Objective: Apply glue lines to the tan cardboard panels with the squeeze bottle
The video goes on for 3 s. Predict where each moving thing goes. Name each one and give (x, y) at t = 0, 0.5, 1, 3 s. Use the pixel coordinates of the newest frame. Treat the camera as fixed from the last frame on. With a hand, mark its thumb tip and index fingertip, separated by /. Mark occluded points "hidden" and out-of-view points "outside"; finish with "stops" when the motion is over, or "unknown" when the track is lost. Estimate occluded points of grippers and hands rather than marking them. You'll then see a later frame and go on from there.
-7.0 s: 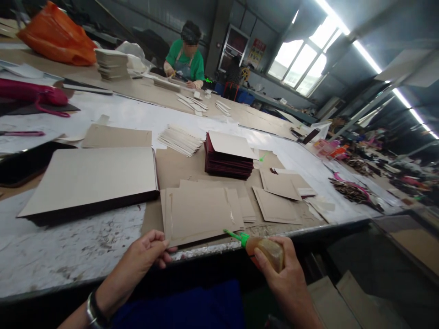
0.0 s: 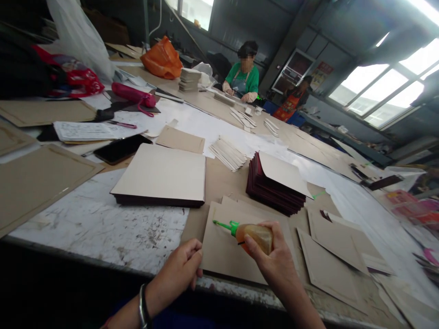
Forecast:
glue squeeze bottle with green nozzle: (254, 237) (259, 262) (259, 288) (316, 261)
right hand: (247, 234)/(257, 230) (253, 259)/(260, 252) (254, 286)/(261, 276) (311, 257)/(318, 254)

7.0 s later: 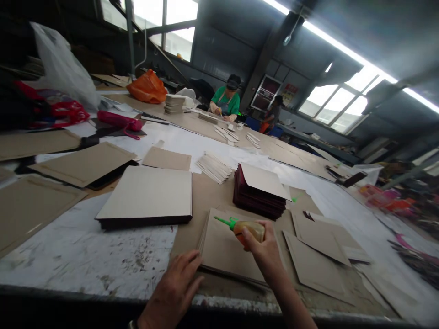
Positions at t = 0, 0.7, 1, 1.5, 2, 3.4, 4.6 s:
glue squeeze bottle with green nozzle: hidden (289, 267) (291, 278) (289, 272) (245, 229) (272, 297) (311, 269)
left hand: (200, 274)/(204, 259) (203, 272)/(204, 245) (203, 275)/(204, 251) (200, 276)/(204, 258) (195, 272)/(203, 264) (195, 276)/(202, 269) (187, 287)/(198, 274)

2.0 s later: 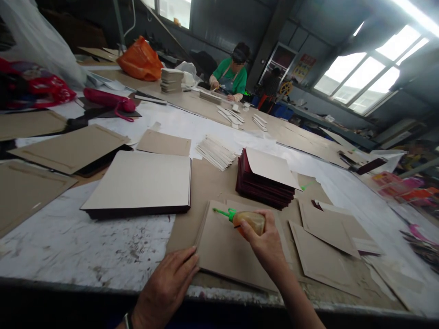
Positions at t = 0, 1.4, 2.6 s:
glue squeeze bottle with green nozzle: (248, 222) (276, 299) (322, 268)
left hand: (192, 268)/(201, 259) (191, 272)/(199, 264) (184, 280)/(196, 266)
right hand: (243, 220)/(253, 216) (270, 295)/(277, 286) (316, 264)/(324, 262)

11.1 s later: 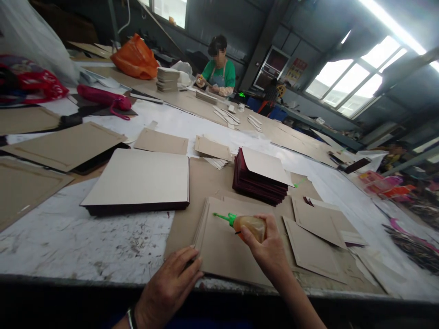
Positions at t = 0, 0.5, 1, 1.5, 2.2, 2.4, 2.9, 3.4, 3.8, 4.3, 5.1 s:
glue squeeze bottle with green nozzle: (250, 227) (252, 241) (256, 280) (287, 301) (347, 328) (333, 285) (315, 252) (334, 291) (339, 318) (304, 309) (258, 230)
left hand: (196, 271)/(204, 262) (196, 271)/(203, 262) (195, 273)/(202, 266) (195, 274)/(203, 267) (194, 276)/(204, 267) (187, 276)/(200, 265) (185, 272)/(201, 263) (196, 275)/(206, 266) (199, 276)/(207, 269) (196, 272)/(206, 267) (194, 271)/(203, 265)
right hand: (244, 226)/(253, 220) (245, 239)/(254, 234) (251, 278)/(257, 267) (282, 299)/(287, 290) (340, 317)/(345, 315) (329, 281)/(336, 278) (309, 249)/(316, 246) (329, 288)/(334, 284) (333, 314)/(336, 306) (299, 303)/(304, 299) (252, 224)/(261, 225)

